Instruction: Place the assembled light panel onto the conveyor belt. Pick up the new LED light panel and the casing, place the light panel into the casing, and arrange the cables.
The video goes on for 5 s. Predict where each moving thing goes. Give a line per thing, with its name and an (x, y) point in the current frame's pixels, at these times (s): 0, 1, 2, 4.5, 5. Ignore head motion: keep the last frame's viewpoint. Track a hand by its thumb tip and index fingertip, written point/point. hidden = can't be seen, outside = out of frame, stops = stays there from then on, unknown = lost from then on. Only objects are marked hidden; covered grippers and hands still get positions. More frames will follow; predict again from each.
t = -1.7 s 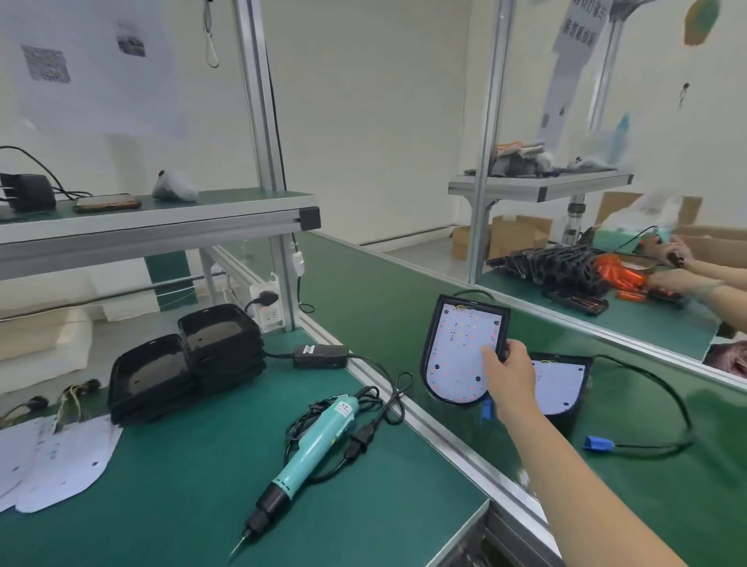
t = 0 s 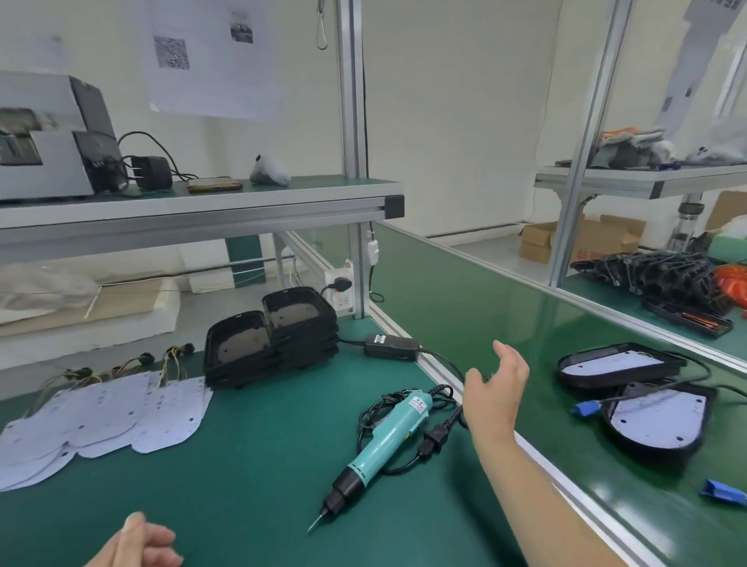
black plastic casing: (239, 340) (239, 340) (221, 337) hidden hidden

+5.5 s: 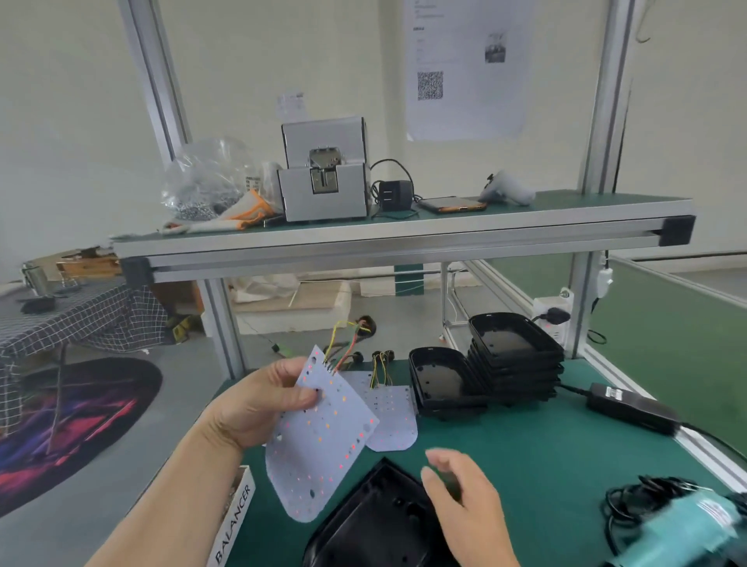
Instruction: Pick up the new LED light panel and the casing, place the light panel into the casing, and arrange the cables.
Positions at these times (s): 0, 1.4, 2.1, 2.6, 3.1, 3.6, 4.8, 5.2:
black plastic casing: (379, 526) (379, 526) (379, 526) (422, 516) (459, 488) (476, 422) (385, 466) (397, 502)
white LED panel with cable: (319, 435) (315, 498) (350, 563) (358, 545) (384, 508) (394, 450) (324, 493) (324, 549)
left hand: (321, 403)/(340, 387) (319, 420)/(326, 452) (349, 499)/(358, 503) (349, 479)/(371, 486) (377, 445)/(394, 445) (379, 404)/(409, 412) (317, 436)/(348, 434) (316, 483)/(338, 461)
right hand: (422, 475)/(417, 454) (403, 452)/(389, 438) (487, 371)/(487, 400) (455, 383)/(447, 404) (519, 398)/(470, 396) (472, 474)/(459, 512) (399, 522)/(387, 546) (404, 505)/(389, 501)

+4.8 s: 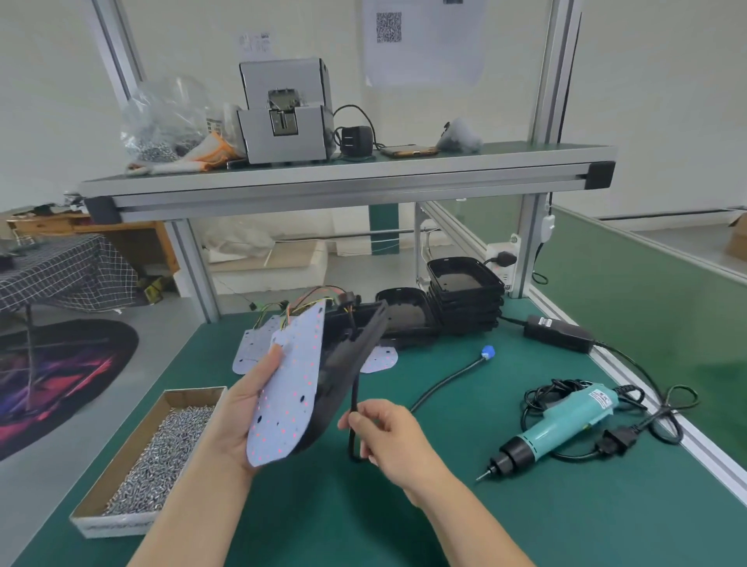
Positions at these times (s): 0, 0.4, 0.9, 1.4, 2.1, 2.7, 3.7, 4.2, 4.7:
black plastic casing: (341, 368) (333, 400) (333, 431) (349, 421) (390, 454) (393, 541) (427, 531) (418, 513) (397, 498)
white LED panel with cable: (288, 386) (287, 420) (285, 446) (291, 437) (325, 423) (330, 446) (338, 464) (331, 463) (312, 438)
left hand: (282, 345)/(310, 345) (280, 376)/(301, 364) (277, 393)/(303, 378) (290, 382)/(314, 369) (318, 371)/(336, 360) (320, 395)/(336, 378) (335, 416)/(353, 396) (329, 416)/(349, 401) (307, 394)/(323, 387)
right hand: (354, 415)/(344, 432) (356, 396)/(343, 392) (375, 407)/(375, 418) (383, 429)/(375, 430) (381, 353)/(389, 333) (389, 369)/(396, 359) (396, 368)/(401, 361) (384, 372)/(388, 362) (390, 350)/(367, 341)

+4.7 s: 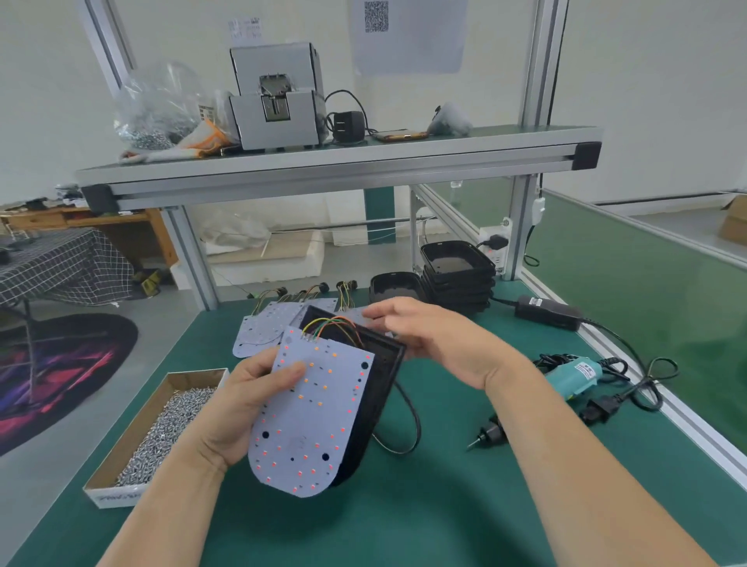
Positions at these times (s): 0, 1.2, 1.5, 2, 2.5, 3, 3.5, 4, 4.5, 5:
black plastic casing: (371, 395) (313, 408) (345, 411) (340, 396) (337, 395) (346, 393) (349, 393) (340, 400) (345, 385) (312, 427)
white LED panel with cable: (310, 409) (364, 423) (343, 403) (353, 411) (345, 409) (358, 397) (351, 392) (340, 398) (349, 393) hidden
left hand: (305, 368)/(320, 363) (310, 325)/(316, 306) (299, 325)/(316, 321) (338, 361)/(306, 314) (341, 380)/(307, 310) (353, 378)/(314, 318) (328, 335)/(317, 317) (322, 339)/(318, 321) (317, 365)/(313, 345) (276, 393)/(278, 382)
right hand: (383, 325)/(361, 317) (359, 354)/(365, 355) (355, 334)/(362, 338) (359, 339)/(391, 298) (363, 359)/(358, 315) (362, 348)/(362, 336) (355, 344)/(355, 299) (370, 338)/(378, 331) (373, 360)/(364, 327) (354, 392)/(371, 402)

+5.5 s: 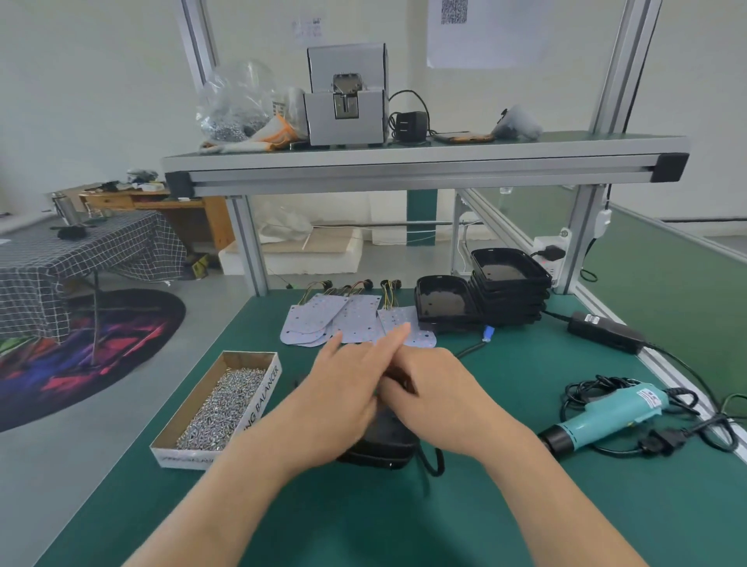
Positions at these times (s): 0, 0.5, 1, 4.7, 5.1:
black plastic casing: (376, 435) (369, 424) (359, 398) (368, 407) (389, 421)
left hand: (371, 387)/(405, 330) (360, 374)/(361, 377) (372, 367)/(368, 367) (370, 354)/(375, 354) (381, 358)/(366, 330)
right hand: (383, 376)/(375, 395) (379, 369)/(389, 384) (396, 348)/(415, 364) (414, 346)/(394, 321) (409, 359)/(417, 357)

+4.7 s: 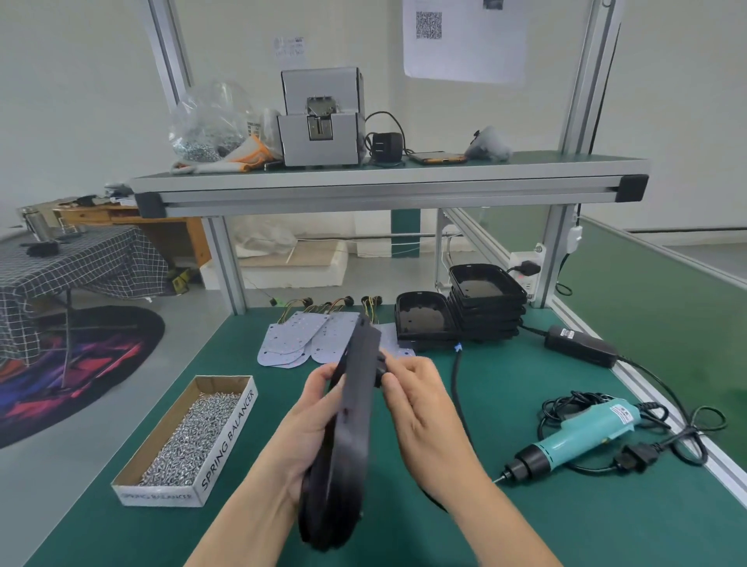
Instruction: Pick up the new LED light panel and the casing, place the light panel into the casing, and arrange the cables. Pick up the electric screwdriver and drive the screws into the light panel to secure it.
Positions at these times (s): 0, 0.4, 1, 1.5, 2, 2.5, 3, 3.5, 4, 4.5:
black plastic casing: (342, 435) (362, 450) (385, 441) (393, 443) (384, 450) (390, 447) stops
white LED panel with cable: hidden (362, 451) (383, 443) (391, 445) (384, 452) (390, 449) stops
left hand: (345, 379)/(350, 378) (355, 383)/(340, 355) (368, 379)/(370, 362) (376, 387)/(376, 374) (253, 374)/(255, 365) (193, 432)/(202, 440) (188, 402)/(189, 401) (195, 408)/(191, 423) (404, 410)/(407, 421) (415, 431)/(415, 432)
right hand: (387, 372)/(367, 346) (382, 384)/(392, 381) (393, 381)/(386, 372) (395, 383)/(390, 379) (385, 401)/(388, 399) (393, 408)/(401, 411) (393, 407)/(402, 410) (395, 405)/(404, 409) (401, 411)/(404, 408) (549, 404)/(591, 420)

